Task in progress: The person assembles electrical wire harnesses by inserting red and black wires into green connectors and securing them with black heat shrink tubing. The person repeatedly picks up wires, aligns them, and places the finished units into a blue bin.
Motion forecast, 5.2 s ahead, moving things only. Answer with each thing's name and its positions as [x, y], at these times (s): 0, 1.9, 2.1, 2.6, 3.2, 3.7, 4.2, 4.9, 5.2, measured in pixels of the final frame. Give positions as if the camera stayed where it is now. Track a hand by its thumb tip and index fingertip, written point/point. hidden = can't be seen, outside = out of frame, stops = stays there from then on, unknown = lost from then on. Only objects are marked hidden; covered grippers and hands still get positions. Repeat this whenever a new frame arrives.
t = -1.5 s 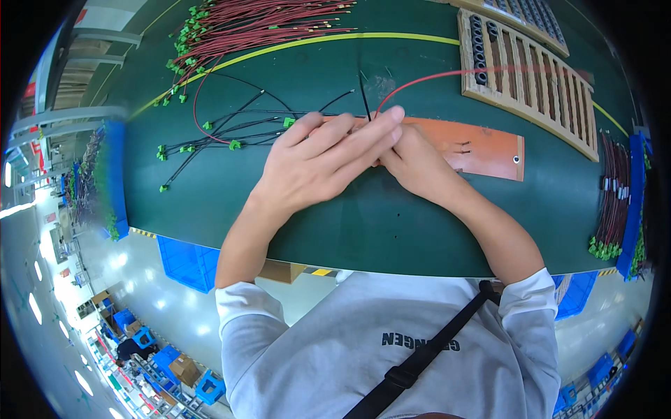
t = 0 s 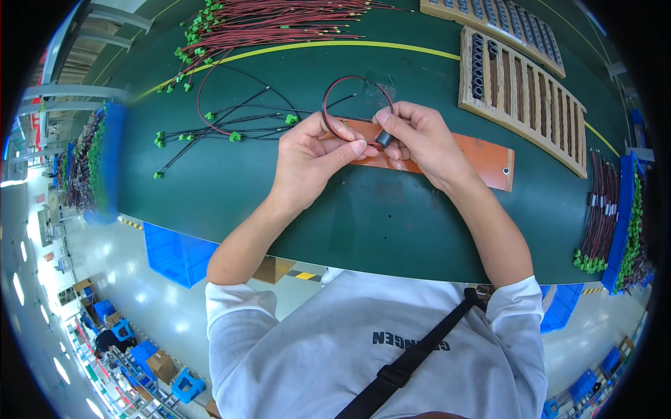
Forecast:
red and black wire harness with black sleeve: [382, 137] [381, 133] [398, 134] [434, 142] [442, 148] [444, 150] [397, 148] [399, 147] [416, 150]
left hand: [359, 144]/[351, 139] [385, 148]/[380, 130] [399, 145]/[403, 118] [432, 144]/[431, 146] [435, 150]/[436, 151] [434, 152]/[435, 152] [415, 108]/[419, 109] [385, 149]/[386, 145] [404, 151]/[410, 134]
right hand: [379, 113]/[376, 127] [415, 126]/[413, 120] [484, 134]/[475, 129] [470, 141]/[466, 132] [463, 142]/[459, 148] [465, 140]/[457, 151] [469, 150]/[475, 163] [464, 159]/[472, 166] [463, 159]/[472, 167]

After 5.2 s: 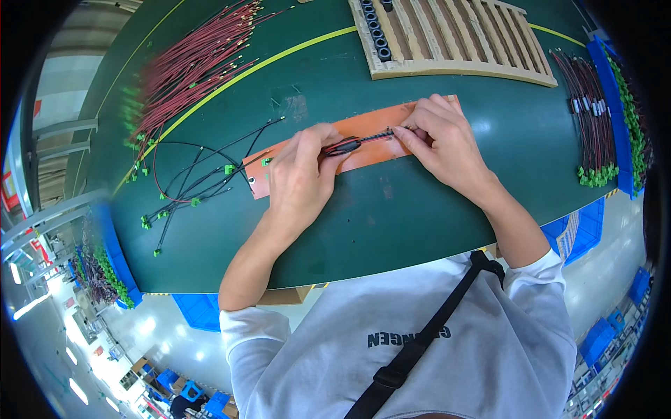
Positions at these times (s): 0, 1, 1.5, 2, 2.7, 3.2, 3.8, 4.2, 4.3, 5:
red and black wire harness with black sleeve: [347, 146] [373, 139] [381, 138] [400, 136] [405, 130] [370, 146] [360, 147] [367, 150] stops
left hand: [338, 150]/[332, 134] [372, 148]/[365, 123] [408, 127]/[412, 111] [423, 123]/[413, 135] [429, 116]/[418, 131] [424, 122]/[414, 135] [363, 152]/[374, 137] [367, 160]/[378, 148] stops
right hand: [402, 131]/[415, 134] [443, 119]/[456, 128] [441, 112]/[453, 122] [438, 115]/[451, 125] [432, 106]/[443, 116] [434, 109]/[446, 121] [430, 130]/[454, 121] [430, 104]/[447, 113] stops

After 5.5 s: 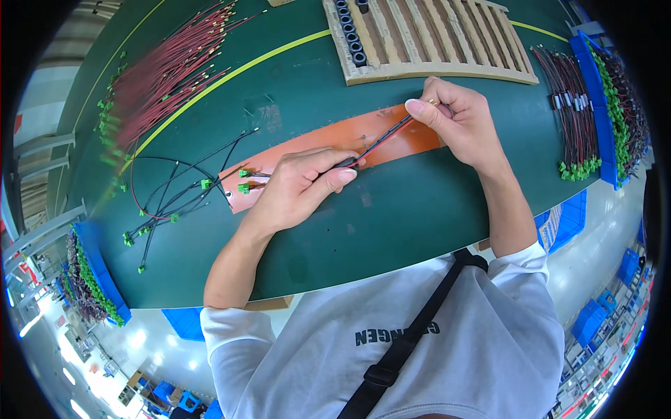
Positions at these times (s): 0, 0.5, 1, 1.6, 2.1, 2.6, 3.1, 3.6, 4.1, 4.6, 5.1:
red and black wire harness with black sleeve: [346, 163] [346, 165] [345, 166] [352, 193] [594, 103] [582, 106] [586, 109] [593, 106] stops
black wire with green connector: [181, 195] [181, 195] [181, 195] [181, 195] [181, 195] [181, 195] [181, 195] [181, 195] [181, 195] [162, 195] [132, 200]
left hand: [351, 173]/[355, 163] [347, 176]/[354, 159] [337, 179]/[343, 150] [328, 196]/[294, 132] [369, 198]/[376, 189] [368, 199]/[374, 192] [371, 200]/[377, 192] [371, 202]/[379, 194] [194, 172]/[192, 162] [149, 204]/[148, 192] [132, 209]/[129, 201]
right hand: [406, 107]/[424, 118] [406, 109]/[423, 120] [402, 108]/[415, 120] [362, 182]/[342, 171] [589, 95]/[587, 92] [581, 103]/[582, 101] [584, 111]/[584, 110] [424, 30]/[425, 20] outside stops

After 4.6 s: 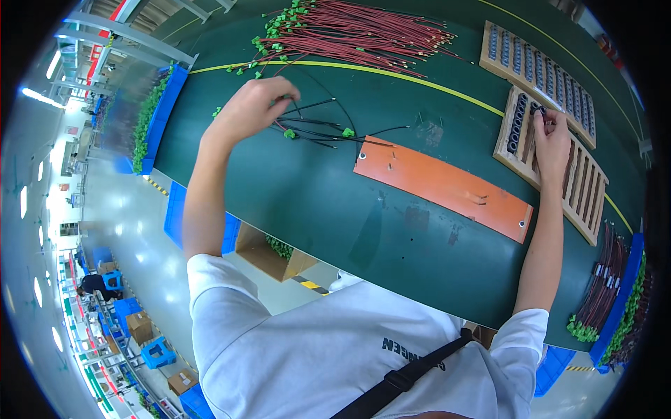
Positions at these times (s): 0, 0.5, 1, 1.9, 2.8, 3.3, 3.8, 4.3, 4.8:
black cylindrical sleeve: [539, 111] [539, 114] [541, 118] [502, 177] [517, 183] [525, 186] [528, 186] [501, 192] [496, 191]
red wire with green connector: hidden hidden hidden [438, 149] [450, 194] [444, 186] [457, 185] [451, 187] [463, 180]
black wire with green connector: [299, 108] [257, 89] [260, 65] [417, 144] [447, 191] [445, 184] [451, 182] [450, 185] [473, 182]
left hand: [288, 103]/[297, 95] [253, 95]/[255, 88] [259, 77]/[258, 70] [402, 139]/[409, 130] [450, 194]/[449, 195] [446, 185]/[445, 185] [446, 183]/[446, 181] [445, 185]/[445, 186] [437, 173]/[442, 170]
right hand: [537, 113]/[546, 114] [535, 113]/[543, 115] [534, 114]/[542, 116] [492, 182]/[487, 156] [501, 192]/[484, 188] [537, 185]/[532, 176] [541, 187]/[537, 181] [510, 192]/[506, 168] [510, 194]/[491, 178]

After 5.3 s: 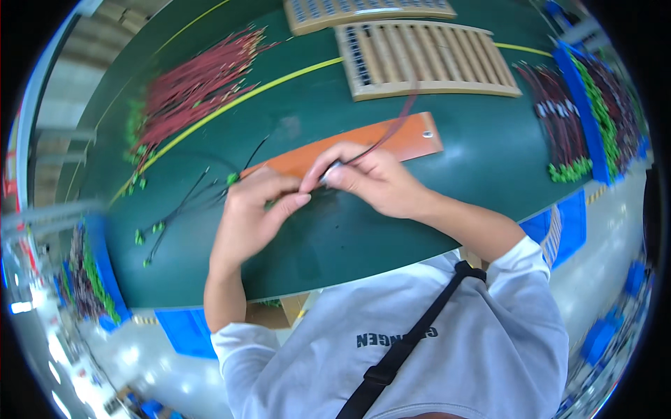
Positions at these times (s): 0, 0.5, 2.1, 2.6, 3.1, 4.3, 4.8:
black cylindrical sleeve: [331, 171] [315, 154] [319, 150] [317, 149] [312, 153] [304, 166] [303, 163]
red wire with green connector: [341, 166] [341, 139] [348, 143] [344, 140] [337, 137] [258, 133] [257, 136]
black wire with green connector: [340, 166] [339, 140] [348, 140] [344, 137] [337, 136] [256, 135] [255, 138]
left hand: [298, 199]/[298, 186] [257, 187]/[256, 171] [264, 191]/[260, 181] [265, 191]/[262, 181] [266, 185]/[262, 164] [256, 185]/[252, 182] [262, 181]/[255, 181]
right hand: [327, 172]/[311, 177] [315, 146]/[303, 146] [315, 149]/[303, 152] [312, 149]/[301, 151] [305, 162]/[292, 156] [290, 151]/[298, 161] [288, 148]/[299, 157]

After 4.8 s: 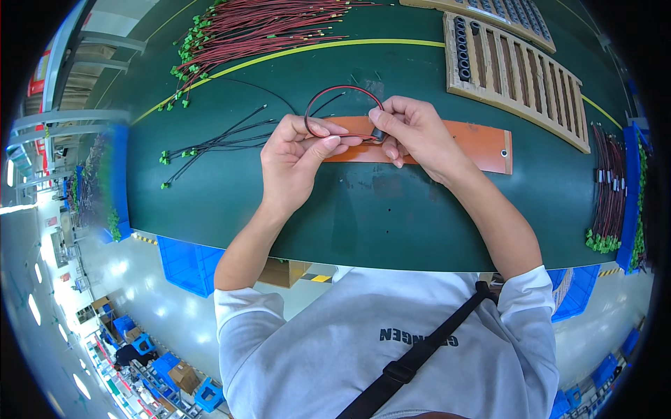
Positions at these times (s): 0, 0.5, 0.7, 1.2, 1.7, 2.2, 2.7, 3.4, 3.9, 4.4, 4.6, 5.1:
black cylindrical sleeve: [379, 133] [378, 133] [377, 134] [384, 131] hidden hidden hidden [393, 140] [392, 141] [404, 143] [412, 142] [434, 141]
red wire with green connector: [341, 88] [357, 100] [358, 99] [375, 125] [434, 129] [433, 136] [420, 137] [409, 140] [408, 140] [417, 142] [424, 142] [444, 143]
black wire with green connector: [338, 89] [350, 104] [352, 104] [371, 128] [434, 128] [433, 134] [421, 135] [409, 140] [404, 136] [415, 139] [422, 139] [444, 141]
left hand: [331, 136]/[324, 133] [345, 162]/[339, 161] [356, 153]/[354, 152] [386, 145]/[384, 124] [429, 135]/[432, 133] [428, 137]/[429, 140] [421, 120]/[427, 123] [377, 145]/[377, 140] [385, 147]/[390, 135] [396, 145]/[406, 135] [406, 144]/[416, 136] [427, 146]/[432, 129]
right hand: [369, 111]/[375, 126] [372, 111]/[375, 123] [369, 116]/[373, 120] [399, 126]/[396, 122] [472, 125]/[463, 121] [459, 127]/[454, 132] [462, 130]/[464, 138] [464, 140]/[472, 149] [462, 140]/[469, 147] [457, 143]/[465, 148] [464, 142]/[471, 147] [479, 143]/[487, 151]

